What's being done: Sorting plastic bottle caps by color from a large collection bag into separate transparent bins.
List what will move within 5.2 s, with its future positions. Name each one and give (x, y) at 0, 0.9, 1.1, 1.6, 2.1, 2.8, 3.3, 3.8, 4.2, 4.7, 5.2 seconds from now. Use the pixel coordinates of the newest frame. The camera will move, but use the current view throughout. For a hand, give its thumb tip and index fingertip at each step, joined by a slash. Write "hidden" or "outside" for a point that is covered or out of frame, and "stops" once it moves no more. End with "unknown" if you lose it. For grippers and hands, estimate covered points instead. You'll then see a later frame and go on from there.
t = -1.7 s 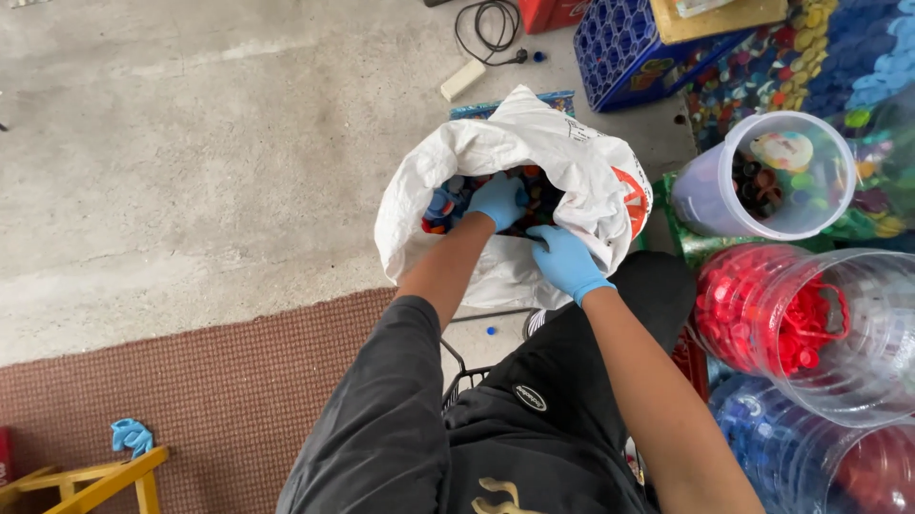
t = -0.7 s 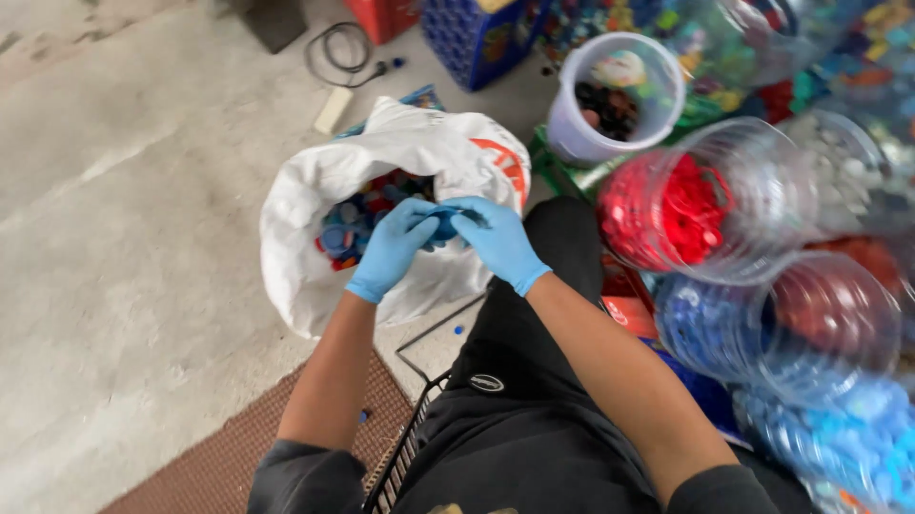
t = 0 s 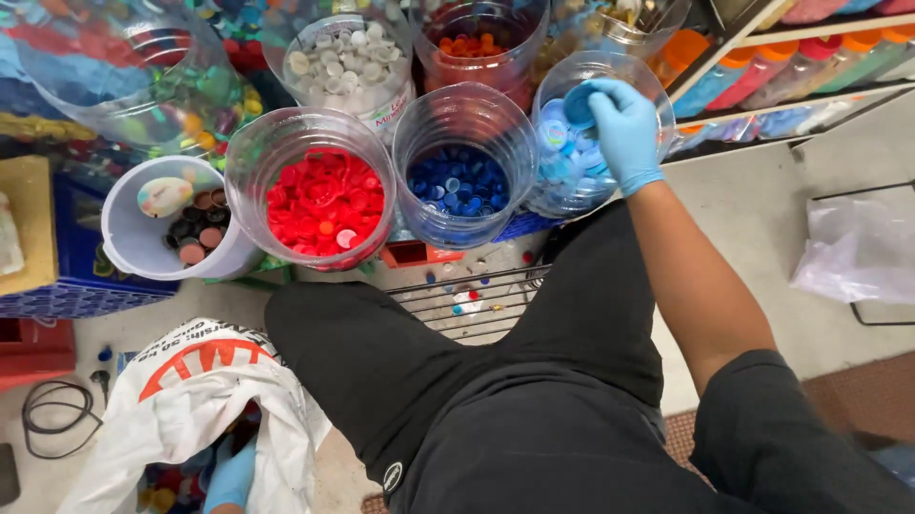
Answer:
white woven collection bag: (200, 421) (152, 434) (143, 456) (183, 444) (158, 470) stops
large teal-blue lid: (583, 104) hidden hidden hidden hidden hidden hidden (564, 117) stops
pale blue bottle cap: hidden hidden hidden hidden hidden (149, 442) (222, 398) (318, 325) (403, 258) (477, 221) (637, 97)
left hand: (270, 401)/(279, 393) (129, 335)/(143, 338) (106, 358)/(122, 389) (175, 395)/(148, 360) (203, 405)/(189, 407) (149, 432)/(160, 441) (228, 394)/(234, 390) (313, 334)/(315, 333) (402, 268)/(397, 254) (469, 230)/(458, 209) (461, 249)/(462, 234)
right hand: (595, 97)/(584, 86) (462, 179)/(421, 151) (304, 356)/(257, 360) (285, 433)/(266, 441) (382, 364)/(354, 360) (337, 403)/(314, 407) (255, 437)/(225, 431) (312, 326)/(313, 316) (404, 251)/(397, 241) (481, 220)/(471, 197) (640, 93)/(645, 79)

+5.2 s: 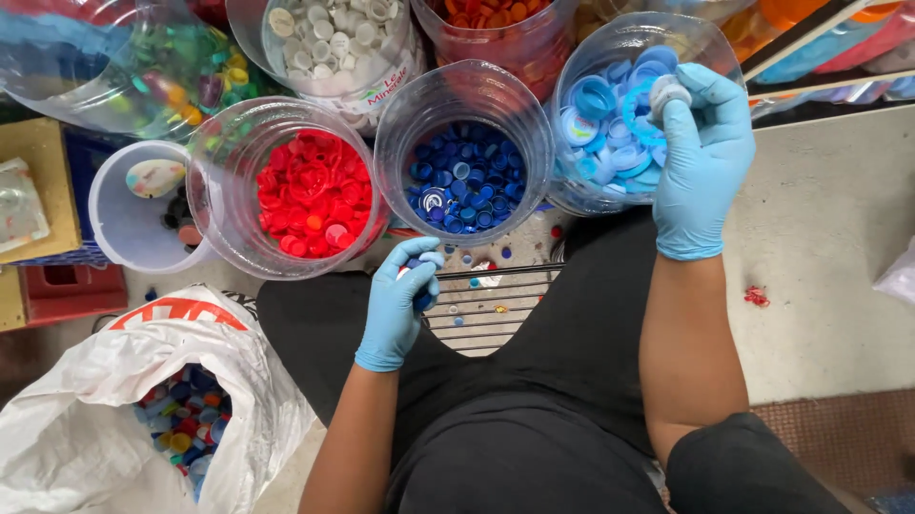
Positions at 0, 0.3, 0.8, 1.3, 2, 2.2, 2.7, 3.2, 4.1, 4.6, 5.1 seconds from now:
pale blue bottle cap: (430, 260) (442, 258) (467, 257) (702, 64) hidden hidden hidden hidden hidden hidden hidden
dark blue bottle cap: hidden hidden hidden (460, 269) (481, 256) (514, 185) hidden hidden hidden hidden hidden
dark blue bottle cap: hidden hidden hidden (447, 286) (458, 291) (456, 285) (443, 287) (475, 205) hidden hidden hidden
white bottle cap: hidden hidden hidden hidden hidden hidden hidden (445, 279) (450, 289) (452, 266) (461, 252)
left hand: (434, 264)/(438, 244) (431, 263)/(437, 238) (450, 259)/(462, 229) (457, 258)/(469, 231) (471, 259)/(481, 232) (462, 253)/(475, 257) (414, 243)/(451, 259) (411, 241)/(458, 247) (428, 246)/(459, 239) (447, 254)/(454, 241) (426, 241)/(443, 250)
right hand: (673, 91)/(682, 73) (642, 125)/(665, 61) (466, 273)/(450, 238) (662, 82)/(718, 22) (473, 274)/(462, 236) (497, 202)/(509, 158) (442, 308)/(422, 256) (463, 219)/(463, 177) (448, 296)/(439, 273) (448, 286)/(441, 253) (461, 263)/(455, 231)

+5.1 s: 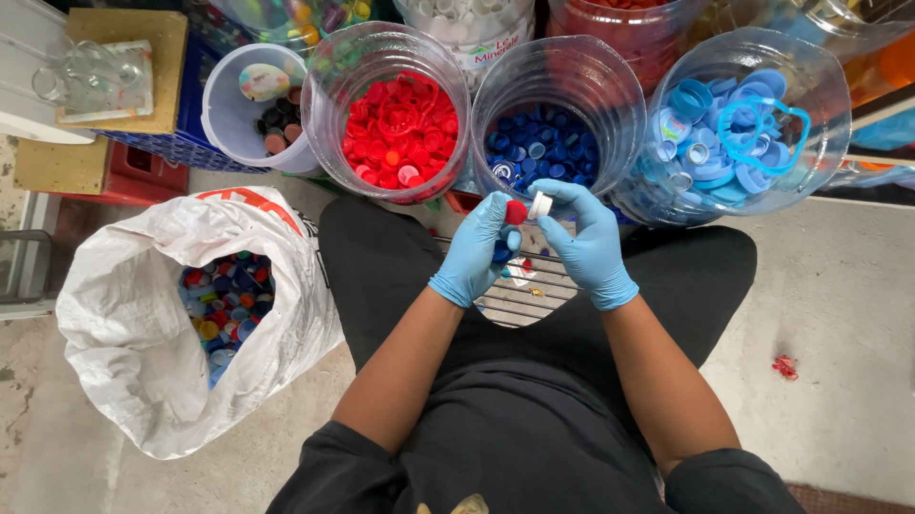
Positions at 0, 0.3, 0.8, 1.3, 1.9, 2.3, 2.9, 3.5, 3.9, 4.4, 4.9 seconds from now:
white bottle cap: (539, 206) (572, 194) (507, 224) (502, 219) (486, 54) hidden hidden hidden hidden hidden hidden
red bottle cap: (515, 213) (500, 199) hidden hidden hidden hidden hidden hidden hidden hidden hidden
dark blue bottle cap: (500, 253) (489, 244) hidden hidden (455, 82) (446, 3) (536, 104) hidden hidden hidden hidden
left hand: (505, 192)/(517, 206) (490, 180)/(501, 196) (431, 147)/(409, 108) (513, 230)/(517, 196) (495, 76)/(484, 38) outside (522, 9)/outside (171, 294)/(192, 300) (233, 269)/(222, 259) (263, 252)/(262, 255) (239, 257)/(235, 250)
right hand: (535, 217)/(540, 184) (576, 202)/(575, 174) (513, 229)/(503, 208) (511, 229)/(502, 221) (481, 260)/(475, 251) (485, 259)/(476, 250) (485, 262)/(475, 250) (482, 274)/(476, 263) (491, 268)/(482, 260) (500, 259)/(489, 259) (497, 259)/(489, 261)

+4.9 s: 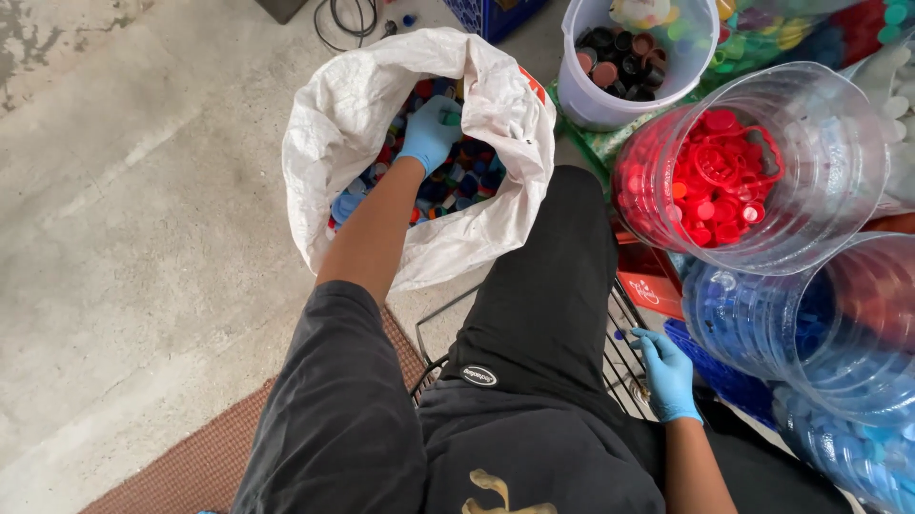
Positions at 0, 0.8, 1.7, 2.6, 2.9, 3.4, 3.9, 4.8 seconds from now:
lime green bottle cap: hidden hidden hidden (409, 154) (466, 154) (856, 6) outside hidden
gold bottle cap: hidden hidden hidden hidden (450, 149) outside outside outside
left hand: (457, 128)/(459, 118) (388, 120)/(384, 119) (415, 137)/(406, 139) (411, 162)/(415, 142) (469, 165)/(471, 135) (828, 17)/outside outside outside
right hand: (645, 340)/(634, 332) (655, 341)/(643, 334) (655, 342)/(643, 332) (649, 357)/(635, 343) (644, 355)/(630, 340) (631, 359)/(622, 347) (657, 338)/(636, 331) (654, 333)/(638, 323)

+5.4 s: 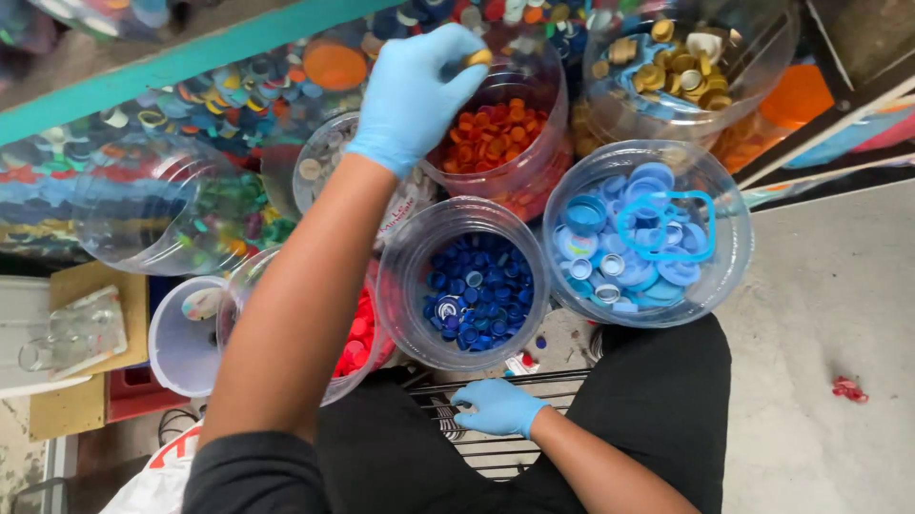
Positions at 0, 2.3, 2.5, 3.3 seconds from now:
gold bottle cap: (479, 59) (727, 42) hidden hidden
right hand: (456, 416)/(452, 406) (756, 27)/outside (659, 131)/(660, 76) (478, 455)/(467, 445)

